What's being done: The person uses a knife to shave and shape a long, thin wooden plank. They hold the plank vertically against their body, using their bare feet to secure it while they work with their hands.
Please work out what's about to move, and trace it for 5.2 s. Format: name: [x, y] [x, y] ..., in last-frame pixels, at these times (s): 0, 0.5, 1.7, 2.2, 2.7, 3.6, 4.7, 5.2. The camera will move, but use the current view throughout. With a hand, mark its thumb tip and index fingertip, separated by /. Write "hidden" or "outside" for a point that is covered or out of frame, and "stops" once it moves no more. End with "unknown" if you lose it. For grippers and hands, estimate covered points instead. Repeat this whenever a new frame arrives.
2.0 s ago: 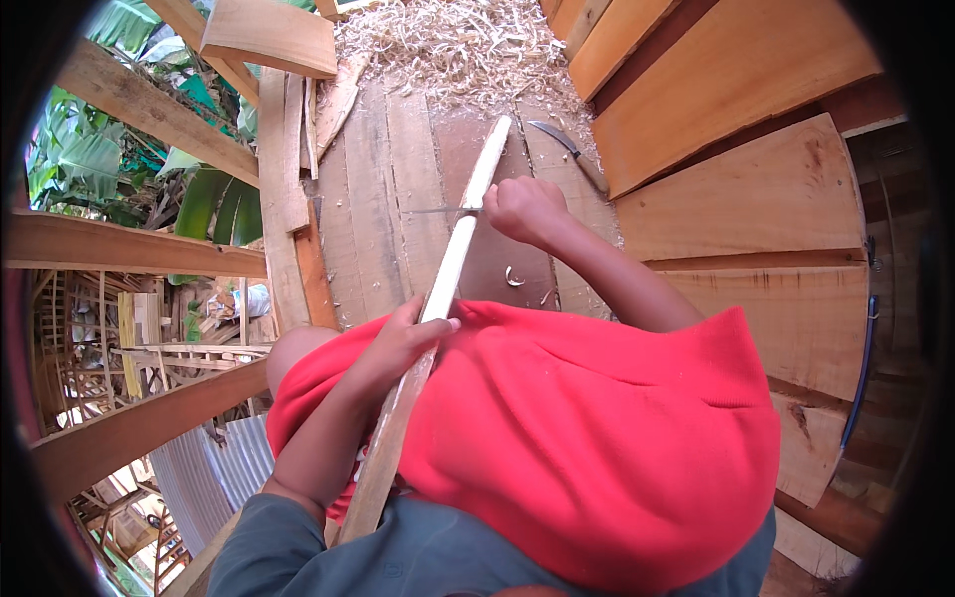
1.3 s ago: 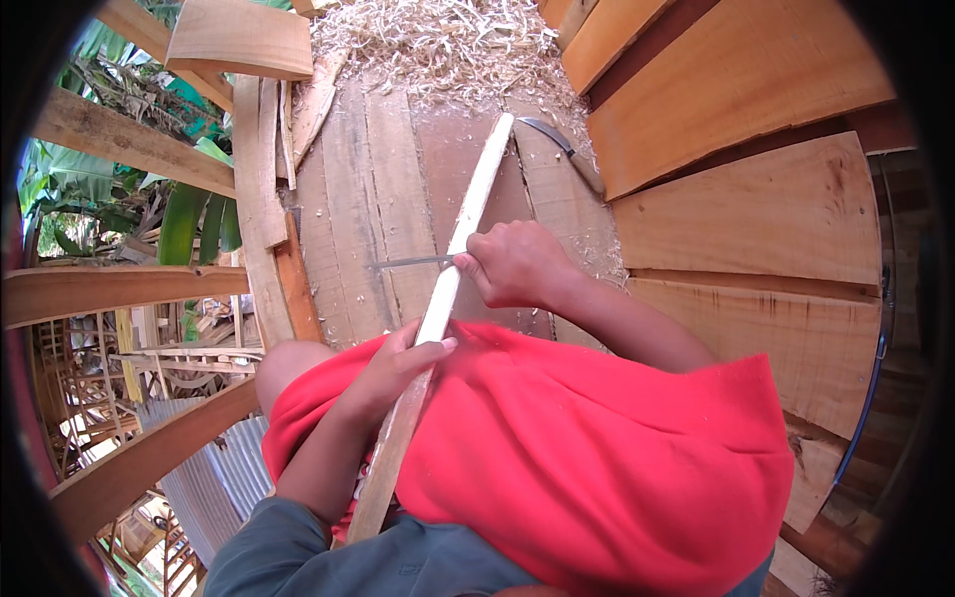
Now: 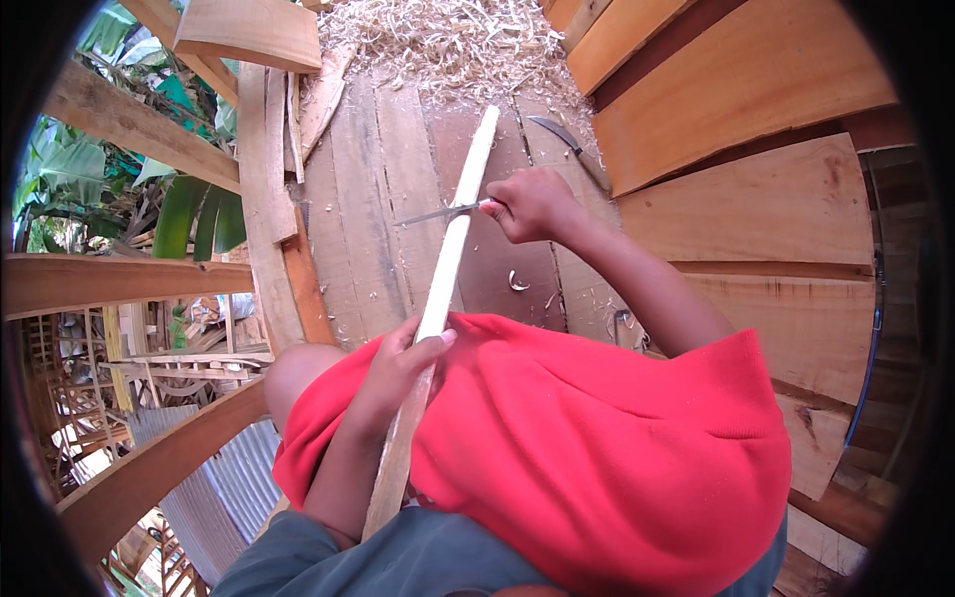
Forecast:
straight knife with black handle: [466, 209] [432, 238] [443, 225] [463, 186] [472, 174] [497, 138] [437, 193] [505, 119]
left hand: [453, 335]/[451, 331] [441, 333]/[441, 329] [440, 340]/[444, 329] [442, 342]/[447, 328] [441, 340]/[445, 325] [437, 343]/[441, 327] [435, 346]/[439, 328] [448, 350]/[449, 329]
right hand: [477, 222]/[501, 220] [462, 216]/[487, 217] [474, 212]/[499, 216] [485, 200]/[509, 203] [485, 188]/[505, 187] [512, 159]/[524, 163] [474, 176]/[492, 176] [517, 136]/[534, 141]

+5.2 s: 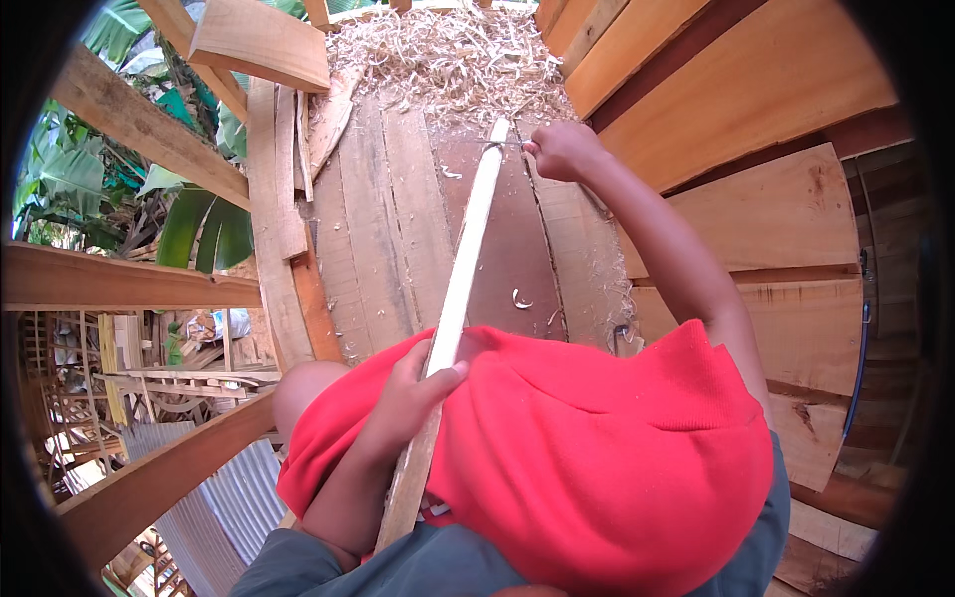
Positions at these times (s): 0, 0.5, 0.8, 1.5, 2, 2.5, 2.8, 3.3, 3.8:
long thin wooden plank: [448, 328] [439, 327] [435, 324] [441, 313] [426, 308] [423, 305] [420, 304] [417, 305] [412, 300]
straight knife with black handle: [506, 142] [465, 198] [456, 209] [495, 145] [474, 157] [474, 139] [453, 159] [477, 120] [471, 109]
left hand: [459, 363]/[457, 344] [456, 364]/[456, 346] [449, 365]/[453, 348] [434, 360]/[454, 353] [414, 364]/[453, 351] [408, 363]/[453, 350] [396, 363]/[446, 347] [393, 364]/[442, 346] [381, 358]/[429, 342]
right hand: [517, 159]/[533, 163] [502, 175]/[519, 178] [493, 185]/[506, 187] [506, 164]/[516, 167] [503, 155]/[513, 157] [503, 152]/[515, 158] [482, 168]/[498, 172] [489, 134]/[504, 142] [481, 125]/[498, 128]

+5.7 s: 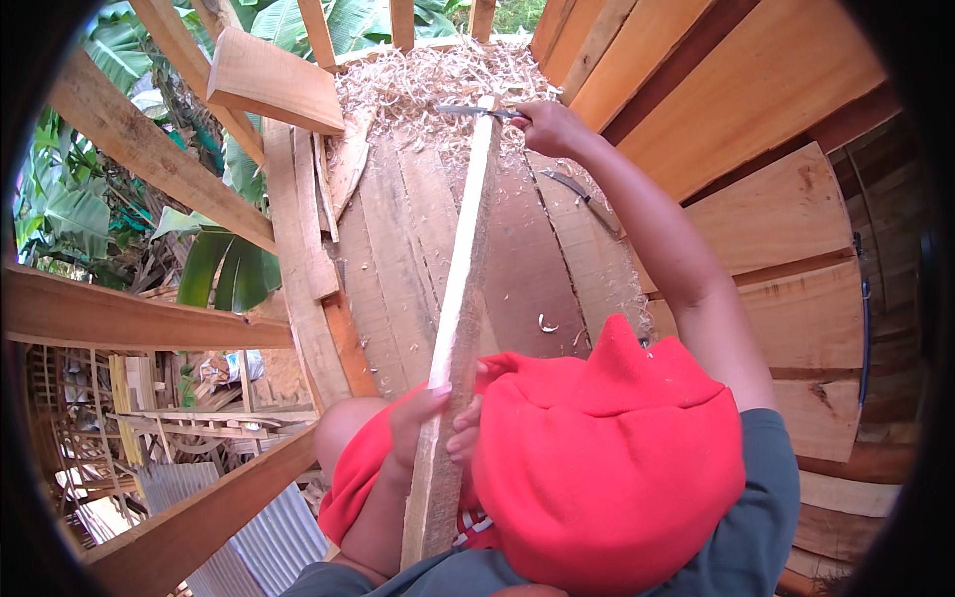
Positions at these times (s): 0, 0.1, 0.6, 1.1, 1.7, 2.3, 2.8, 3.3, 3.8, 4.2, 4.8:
long thin wooden plank: [455, 325] [450, 323] [449, 324] [457, 324] [451, 323] [451, 324] [465, 326] [454, 324] [455, 325] [493, 333] [477, 353]
straight knife with black handle: [492, 112] [482, 105] [471, 113] [497, 106] [537, 87] [480, 87] [520, 103] [779, 47] [555, 59] [545, 159] [541, 232]
left hand: [436, 389]/[482, 368] [428, 388]/[475, 367] [430, 388]/[478, 365] [435, 387]/[482, 367] [431, 389]/[481, 368] [434, 390]/[479, 365] [449, 393]/[491, 367] [437, 389]/[480, 367] [441, 386]/[483, 364] [483, 396]/[513, 376] [491, 347]/[501, 343]
right hand: [516, 121]/[523, 124] [505, 123]/[510, 127] [496, 121]/[508, 117] [509, 124]/[522, 123] [542, 89]/[548, 96] [484, 101]/[509, 108] [505, 93]/[530, 114] [759, 40]/[722, 52] [576, 71]/[578, 69] [570, 186]/[568, 171] [562, 257]/[558, 253]

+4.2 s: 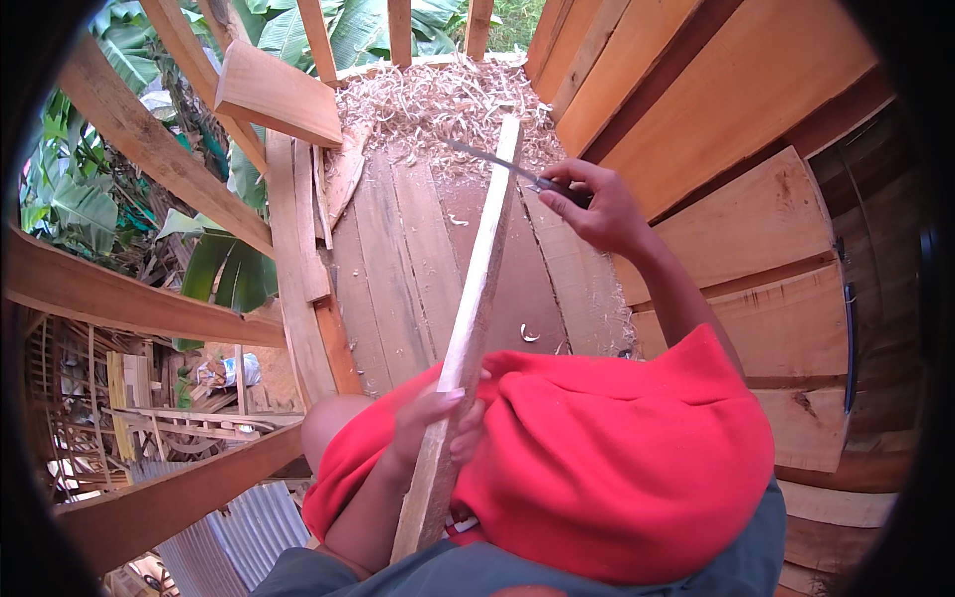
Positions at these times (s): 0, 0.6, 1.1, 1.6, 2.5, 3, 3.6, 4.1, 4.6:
long thin wooden plank: [466, 336] [454, 356] [420, 331] [416, 334] [398, 334] [394, 337] stops
straight knife with black handle: [522, 173] [522, 244] [560, 252] [528, 235] [472, 211] [413, 284] [414, 338] [410, 288] [400, 230]
left hand: [453, 393]/[485, 377] [466, 350]/[478, 348] [424, 319]/[446, 318] [420, 333]/[441, 329] [396, 346]/[426, 335] stops
right hand: [545, 198]/[545, 185] [542, 269]/[540, 264] [574, 278]/[573, 269] [543, 258]/[539, 248] [494, 230]/[486, 222] [461, 265]/[441, 267] [450, 278]/[438, 273] [447, 271]/[436, 263] [436, 238]/[433, 229]

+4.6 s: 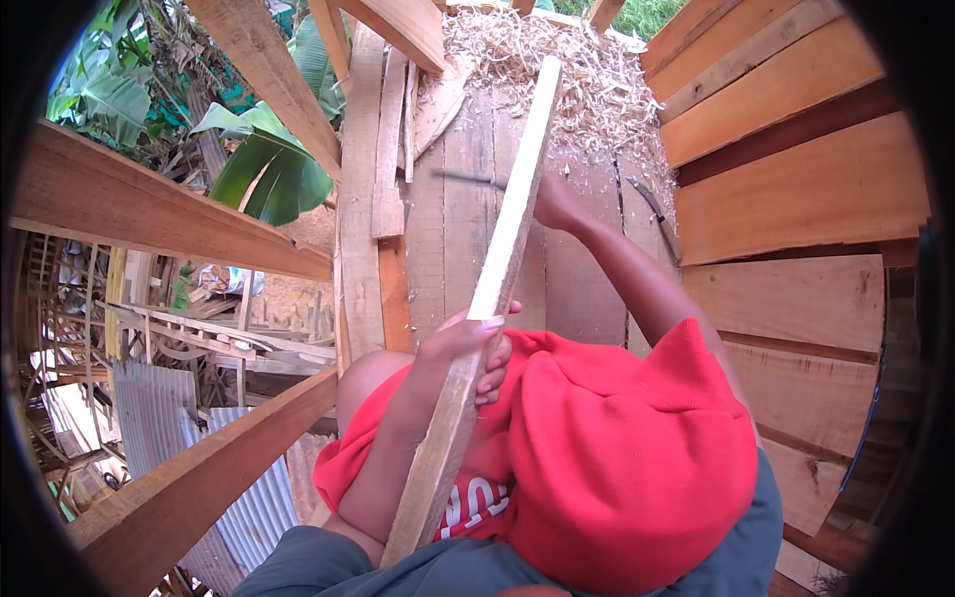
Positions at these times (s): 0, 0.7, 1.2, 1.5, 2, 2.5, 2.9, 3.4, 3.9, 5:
long thin wooden plank: [488, 309] [483, 299] [485, 293] [480, 291] [480, 289] [481, 288] [476, 290] [488, 295] [561, 326] [550, 349]
straight knife with black handle: [488, 181] [487, 139] [489, 114] [476, 124] [481, 121] [513, 130] [503, 141] [596, 168] [585, 265] [589, 252]
left hand: [493, 322]/[521, 310] [481, 321]/[514, 308] [476, 321]/[513, 306] [474, 322]/[511, 306] [476, 322]/[512, 307] [472, 322]/[510, 307] [468, 320]/[507, 304] [481, 320]/[515, 314] [539, 326]/[582, 335] [550, 338]/[573, 353]
right hand: [526, 201]/[523, 190] [515, 156]/[506, 135] [504, 132]/[498, 125] [504, 137]/[500, 130] [508, 130]/[507, 127] [545, 140]/[548, 135] [536, 145]/[541, 141] [602, 192]/[599, 198] [608, 289]/[606, 293] [621, 257]/[614, 275]

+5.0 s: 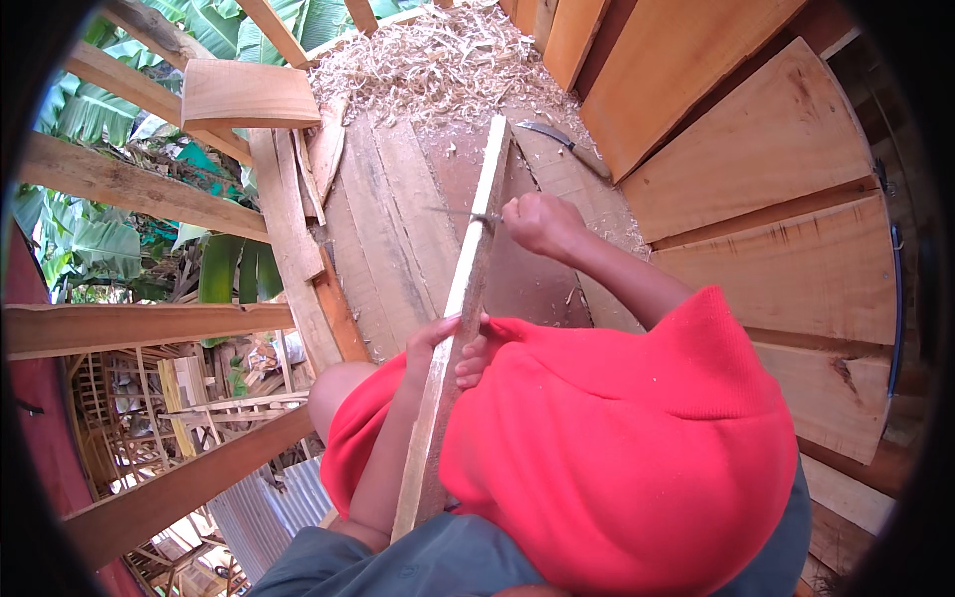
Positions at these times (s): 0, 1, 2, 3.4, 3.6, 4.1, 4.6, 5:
long thin wooden plank: [455, 322] [443, 315] [449, 321] [414, 313] [423, 317] [440, 314] [435, 304] [435, 304]
straight knife with black handle: [480, 216] [454, 233] [487, 182] [439, 212] [446, 214] [453, 229] [505, 155] [507, 146]
left hand: [449, 313]/[486, 317] [432, 312]/[473, 315] [440, 317]/[481, 321] [394, 324]/[446, 315] [397, 324]/[450, 317] [418, 324]/[472, 319] [409, 317]/[463, 311] [408, 320]/[461, 311]
right hand: [510, 206]/[524, 225] [475, 219]/[502, 241] [506, 200]/[526, 212] [461, 218]/[487, 221] [462, 222]/[490, 221] [485, 220]/[512, 226] [515, 179]/[530, 189] [514, 168]/[527, 183]

